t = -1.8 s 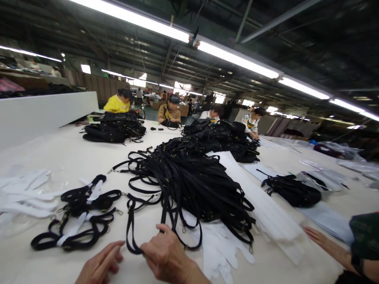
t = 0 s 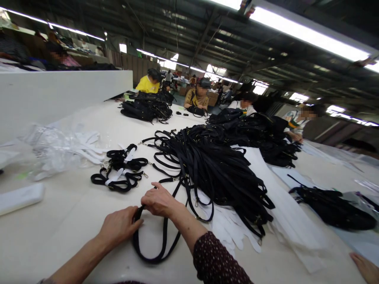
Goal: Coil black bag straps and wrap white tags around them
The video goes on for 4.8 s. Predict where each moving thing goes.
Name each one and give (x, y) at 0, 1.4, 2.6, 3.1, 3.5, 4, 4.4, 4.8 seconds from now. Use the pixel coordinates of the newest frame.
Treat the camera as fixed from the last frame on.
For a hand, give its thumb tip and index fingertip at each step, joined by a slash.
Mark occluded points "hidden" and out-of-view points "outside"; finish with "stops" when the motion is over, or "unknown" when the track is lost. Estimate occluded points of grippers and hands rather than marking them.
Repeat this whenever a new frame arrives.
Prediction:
black bag strap with metal clasps: (151, 229) (124, 221) (127, 221) (126, 224) (130, 224) (128, 220) (140, 222) (139, 224)
left hand: (140, 217)/(136, 218) (131, 241)/(133, 244) (141, 232)/(144, 235) (145, 235)/(149, 234) (148, 233)/(151, 235) (144, 225)/(155, 221) (132, 216)/(138, 216) (134, 216)/(138, 217)
right hand: (145, 205)/(146, 204) (145, 219)/(140, 218) (154, 230)/(154, 222) (154, 241)/(152, 230) (171, 228)/(167, 229) (165, 229)/(162, 228) (162, 238)/(158, 239) (150, 234)/(143, 236)

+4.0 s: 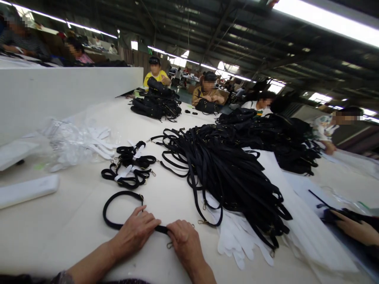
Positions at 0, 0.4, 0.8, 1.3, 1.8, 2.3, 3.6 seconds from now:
black bag strap with metal clasps: (135, 218) (147, 221) (147, 224) (131, 223) (118, 219) (116, 217) (116, 214)
left hand: (151, 225)/(162, 222) (140, 214)/(145, 215) (141, 215)/(145, 216) (117, 211)/(123, 208) (120, 212)/(124, 211) (108, 219)/(122, 217) (101, 227)/(106, 220)
right hand: (172, 231)/(169, 230) (169, 240)/(165, 241) (157, 235)/(150, 237) (144, 226)/(147, 223) (126, 219)/(127, 217) (123, 219)/(124, 216) (131, 217)/(131, 215)

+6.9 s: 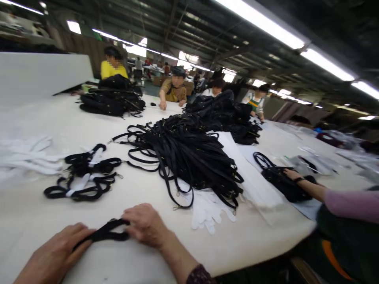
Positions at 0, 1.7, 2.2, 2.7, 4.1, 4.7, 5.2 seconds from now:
black bag strap with metal clasps: (108, 231) hidden hidden (104, 226) (111, 232) (105, 224) (113, 227)
white wrap tag: hidden (198, 219) (200, 219) (156, 207) (117, 225) (123, 234) (111, 237)
right hand: (123, 232)/(120, 221) (199, 211)/(193, 209) (198, 211)/(196, 214) (157, 209)/(151, 207) (119, 223)/(124, 215) (120, 230)/(122, 224) (122, 242)/(106, 242)

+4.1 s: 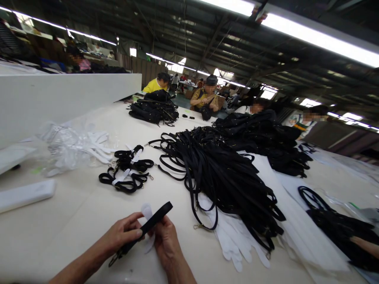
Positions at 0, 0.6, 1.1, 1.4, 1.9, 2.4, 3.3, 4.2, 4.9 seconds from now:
black bag strap with metal clasps: (142, 230) (138, 220) (142, 225) (144, 224) (142, 222) (142, 221) (137, 226) (139, 229) (137, 222)
white wrap tag: (148, 225) (151, 236) (140, 234) (139, 229) (140, 218) (140, 220) (140, 225) (141, 231) (139, 223)
left hand: (141, 230)/(148, 214) (134, 225)/(142, 215) (131, 230)/(141, 220) (133, 231)/(142, 221) (132, 228)/(138, 211) (132, 230)/(139, 212) (133, 231)/(140, 214) (133, 234)/(141, 225) (134, 223)/(142, 218)
right hand: (151, 224)/(154, 217) (149, 231)/(151, 226) (149, 243)/(137, 238) (146, 235)/(136, 233) (143, 224)/(142, 211) (143, 226)/(141, 210) (144, 221)/(140, 203) (143, 217)/(138, 218) (146, 232)/(141, 230)

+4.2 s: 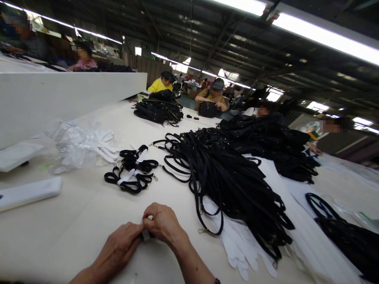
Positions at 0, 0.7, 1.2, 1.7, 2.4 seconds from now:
black bag strap with metal clasps: (144, 232) (143, 225) (141, 234) (135, 223) (144, 224)
white wrap tag: (146, 234) (144, 226) (144, 223) (145, 220) (149, 220)
left hand: (138, 237)/(146, 228) (139, 226)/(147, 220) (147, 233)/(148, 237) (132, 218)/(140, 211) (144, 219)/(153, 205)
right hand: (148, 220)/(143, 221) (152, 236)/(148, 235) (144, 238)/(142, 237) (163, 239)/(155, 238) (159, 229)/(153, 223)

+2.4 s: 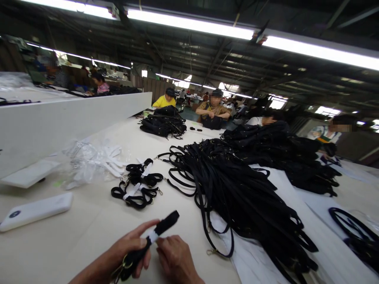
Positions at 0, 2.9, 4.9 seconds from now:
black bag strap with metal clasps: (147, 241) (128, 189) (128, 189)
white wrap tag: (152, 237) (132, 179) (132, 179)
right hand: (163, 248)/(156, 241) (210, 235)/(202, 232) (204, 255)/(195, 254)

